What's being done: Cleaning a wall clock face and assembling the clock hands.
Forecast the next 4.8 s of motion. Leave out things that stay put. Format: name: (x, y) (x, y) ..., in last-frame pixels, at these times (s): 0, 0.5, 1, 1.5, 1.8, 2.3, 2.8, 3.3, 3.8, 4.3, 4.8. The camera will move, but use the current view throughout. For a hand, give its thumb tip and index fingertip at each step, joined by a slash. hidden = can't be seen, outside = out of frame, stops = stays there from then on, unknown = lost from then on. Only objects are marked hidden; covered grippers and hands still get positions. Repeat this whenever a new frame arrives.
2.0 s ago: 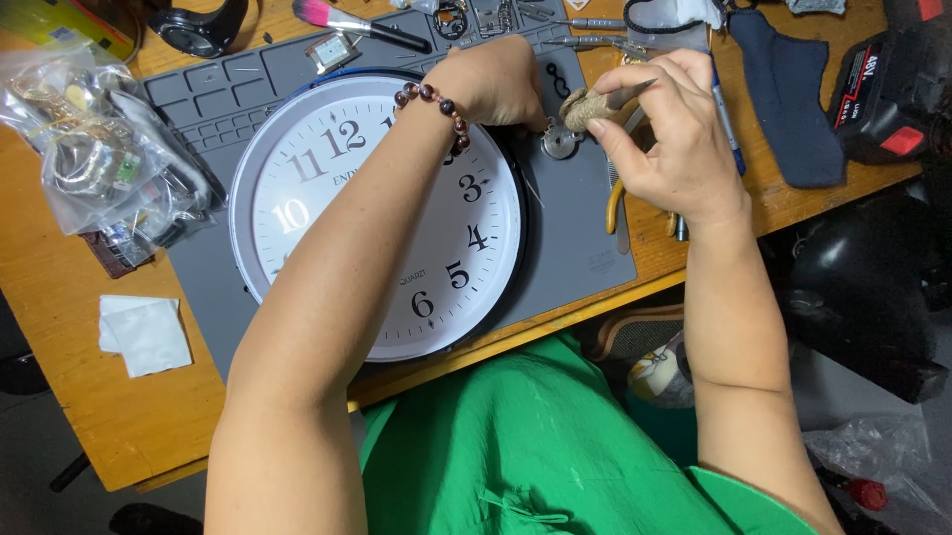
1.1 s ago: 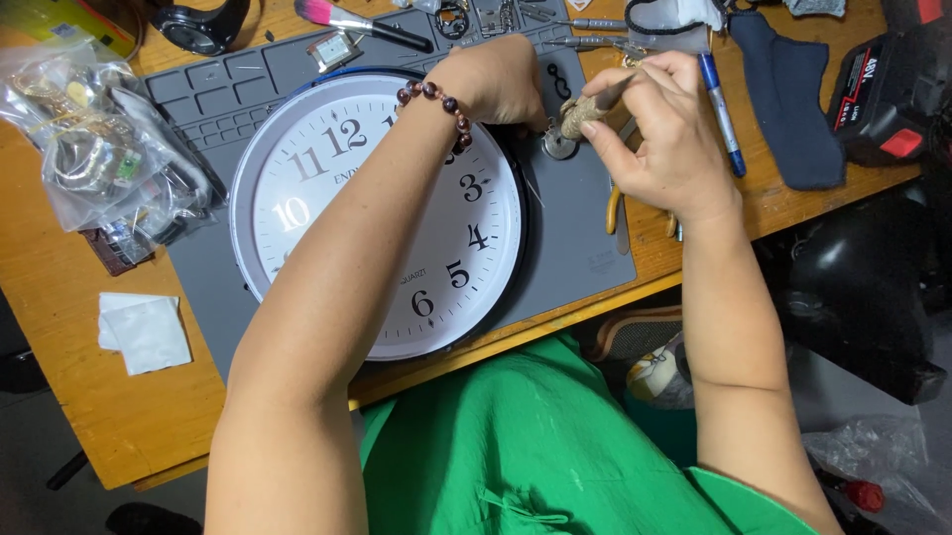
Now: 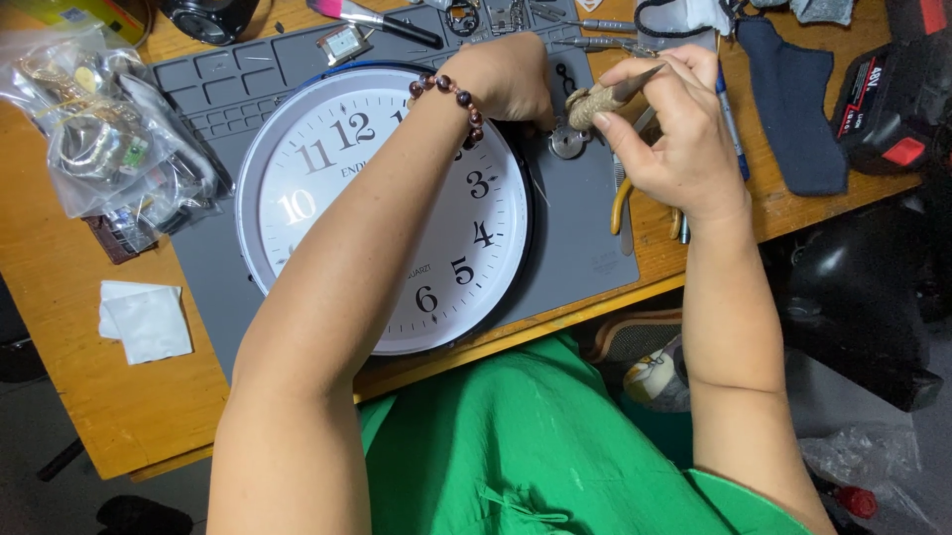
twine-wrapped pointed metal tool: (608, 97) (603, 98) (614, 96) (612, 103) (614, 106) (602, 109) (624, 98) (713, 120) (715, 131) stops
short ornate black clock hand: hidden hidden (555, 124) (555, 125) (556, 125) (556, 126) (555, 126) (603, 95) (468, 109) (437, 126) (441, 149)
left hand: (552, 125)/(523, 114) (552, 126)/(525, 121) (551, 126)/(527, 122) (550, 126)/(528, 123) (551, 127)/(527, 123) (550, 128)/(524, 120) (556, 129)/(531, 123) (577, 116)/(579, 121) (473, 141)/(467, 123) (436, 153)/(430, 138) (424, 158)/(442, 169)
right hand: (594, 116)/(608, 95) (596, 116)/(607, 92) (609, 113)/(617, 87) (603, 118)/(616, 100) (601, 122)/(614, 100) (588, 124)/(603, 106) (626, 111)/(636, 81) (702, 128)/(717, 97) (562, 47)/(542, 52) (444, 78)/(440, 93) (454, 120)/(434, 117)

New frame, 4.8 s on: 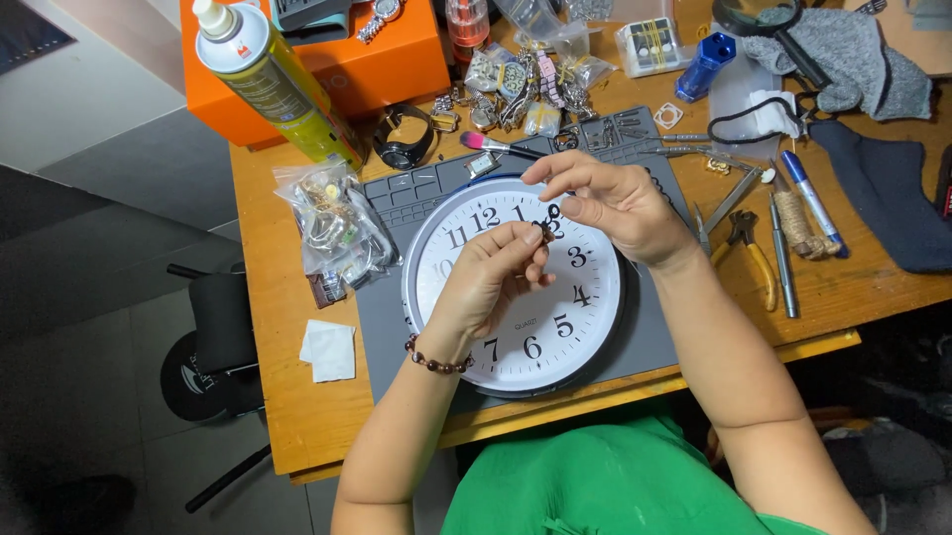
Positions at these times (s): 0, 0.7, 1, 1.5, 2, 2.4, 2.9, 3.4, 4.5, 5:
twine-wrapped pointed metal tool: (793, 217) (793, 217) (793, 217) (793, 217) (793, 217) (793, 217) (793, 217) (793, 217) (706, 196) (695, 192)
short ornate black clock hand: (549, 226) (659, 221) stops
blue and white marker pen: (812, 201) (812, 201) (812, 201) (812, 201) (812, 201) (808, 191) (850, 178) (822, 164) (849, 180) (849, 180)
left hand: (537, 231)/(549, 240) (621, 205)/(640, 214) (626, 215)/(634, 214) (638, 257)/(647, 224) (640, 256)/(647, 229) (639, 256)/(642, 228) (643, 258)/(643, 231) (642, 258)/(650, 230) (657, 265)/(652, 237) (659, 269)/(651, 239)
right hand: (561, 202)/(547, 202) (681, 217)/(674, 209) (675, 218)/(670, 215) (674, 219)/(669, 217) (720, 193)/(711, 194) (809, 194)/(823, 193) (877, 157)/(849, 167) (815, 188)/(831, 178) (697, 201)/(713, 187) (686, 199)/(699, 191)

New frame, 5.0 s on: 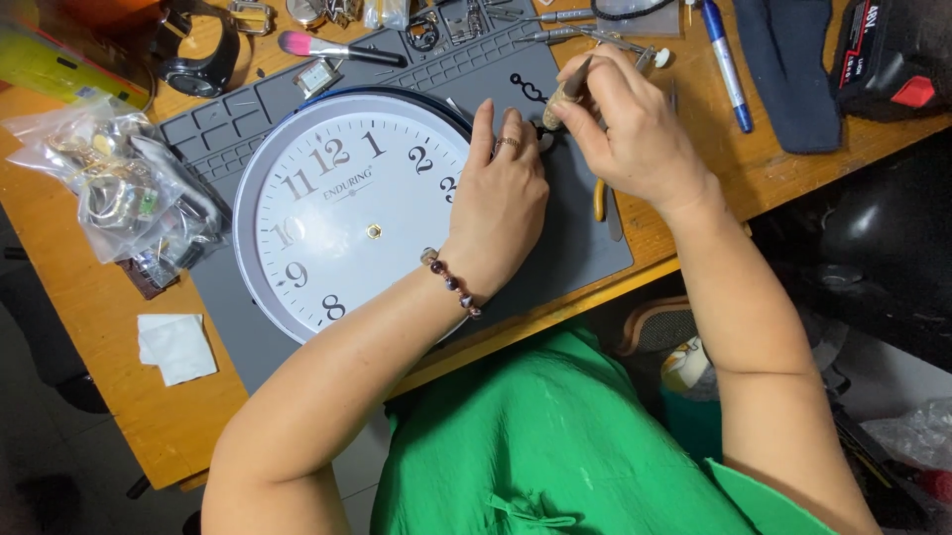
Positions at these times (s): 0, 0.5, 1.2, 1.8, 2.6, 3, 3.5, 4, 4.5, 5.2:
twine-wrapped pointed metal tool: (567, 91) (571, 86) (577, 79) (565, 93) (573, 95) (655, 80) (705, 94) (702, 103) stops
short ornate black clock hand: (540, 132) (539, 129) (542, 130) (539, 132) (538, 132) (543, 131) (465, 140) (349, 154) (319, 164) (313, 172)
left hand: (546, 188)/(536, 152) (544, 187)/(533, 154) (543, 190)/(532, 156) (542, 186)/(534, 151) (541, 185)/(533, 157) (540, 146)/(528, 153) (496, 111)/(525, 98) (362, 173)/(348, 140) (320, 183)/(319, 160) (291, 165)/(315, 164)
right hand: (558, 100)/(571, 89) (564, 89)/(578, 80) (568, 85)/(581, 73) (552, 102)/(564, 90) (563, 106)/(574, 95) (648, 52)/(656, 69) (692, 78)/(719, 82) (347, 127)/(354, 117) (307, 137)/(296, 143) (321, 169)/(312, 170)

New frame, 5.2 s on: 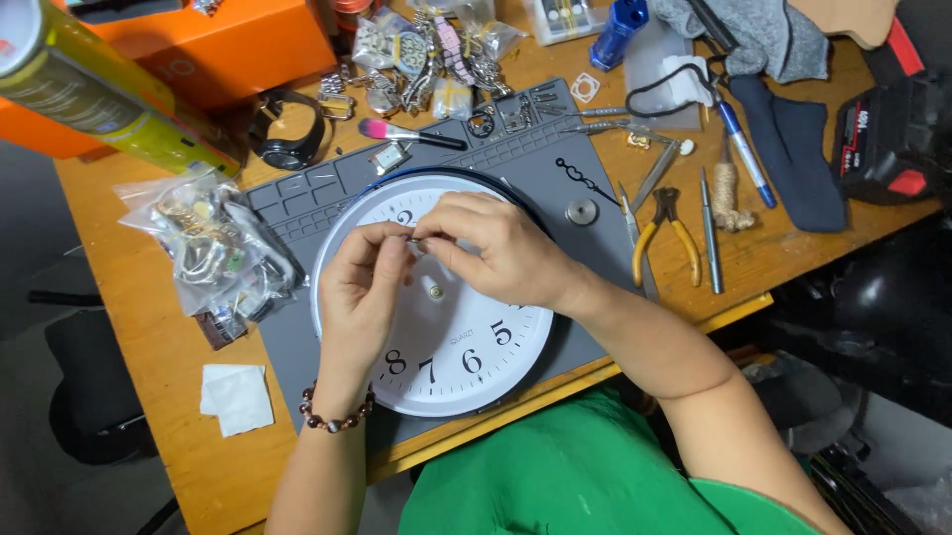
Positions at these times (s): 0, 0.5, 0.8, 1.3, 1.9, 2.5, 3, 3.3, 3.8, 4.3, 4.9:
short ornate black clock hand: (415, 242) (326, 182) (345, 188) (387, 196) (408, 206) (404, 221) (442, 227) (429, 226) (435, 223) (419, 209) (400, 213)
pink-bristled brush with black handle: (412, 135) (412, 135) (419, 136) (536, 74) (522, 145) (523, 99) (466, 160) (466, 165) (469, 158) (530, 132) (479, 138)
left hand: (399, 237)/(413, 234) (329, 219)/(331, 207) (339, 220)/(341, 209) (380, 232)/(376, 224) (399, 245)/(392, 238) (388, 245)/(391, 235) (400, 248)/(412, 246) (390, 250)/(401, 245) (410, 244)/(417, 235) (395, 236)/(402, 230) (374, 239)/(378, 235)
right hand: (424, 240)/(415, 241) (423, 139)/(433, 129) (428, 160)/(427, 139) (532, 78)/(539, 67) (517, 136)/(524, 139) (522, 123)/(517, 110) (462, 198)/(460, 176) (461, 202)/(458, 175) (465, 194)/(464, 166) (522, 147)/(510, 139) (483, 149)/(468, 134)

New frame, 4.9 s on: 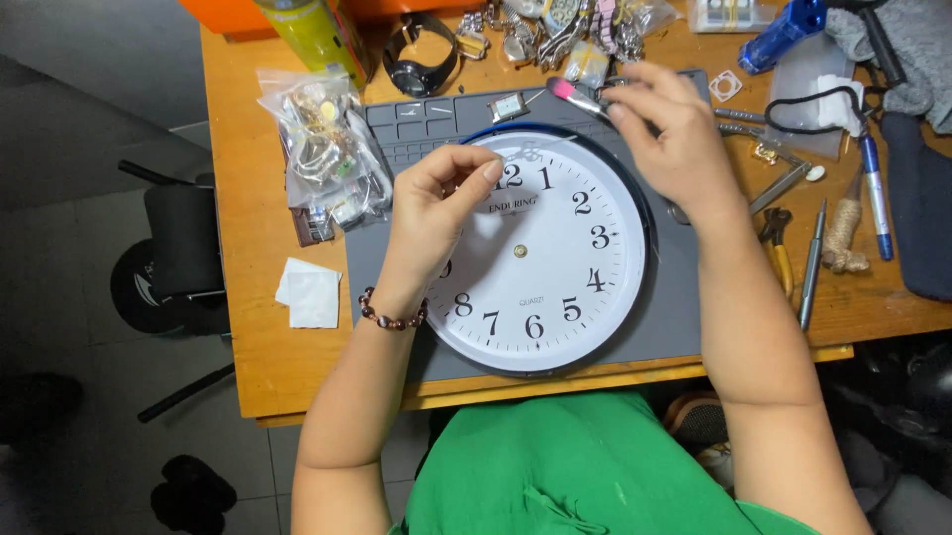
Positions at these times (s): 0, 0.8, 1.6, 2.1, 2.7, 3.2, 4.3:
short ornate black clock hand: (525, 155) (536, 188) (530, 233) (527, 254) (517, 274) (517, 276) (528, 270)
left hand: (495, 172)/(498, 171) (526, 195)/(533, 189) (467, 167)/(475, 140) (425, 146)/(444, 129) (425, 147)/(442, 130) (489, 223)/(489, 225) (510, 247)/(505, 259)
right hand: (617, 115)/(603, 98) (543, 187)/(543, 195) (544, 242)/(534, 228) (534, 261)/(522, 249) (516, 285)/(513, 265) (530, 249)/(522, 240) (535, 243)/(542, 256)

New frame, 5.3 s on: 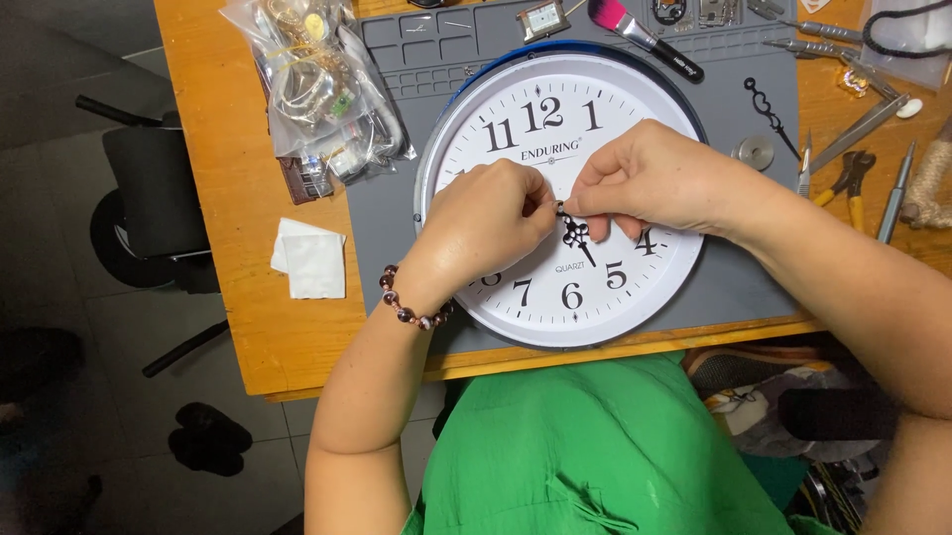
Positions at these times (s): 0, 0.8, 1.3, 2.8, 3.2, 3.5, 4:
short ornate black clock hand: (576, 233) (561, 243) (556, 244) (562, 240) stops
left hand: (544, 209)/(539, 225) (530, 204)/(505, 216) (536, 206)/(522, 227) (537, 210)/(531, 231) (531, 220)/(528, 227) (534, 225)/(529, 243) (532, 224)/(528, 244)

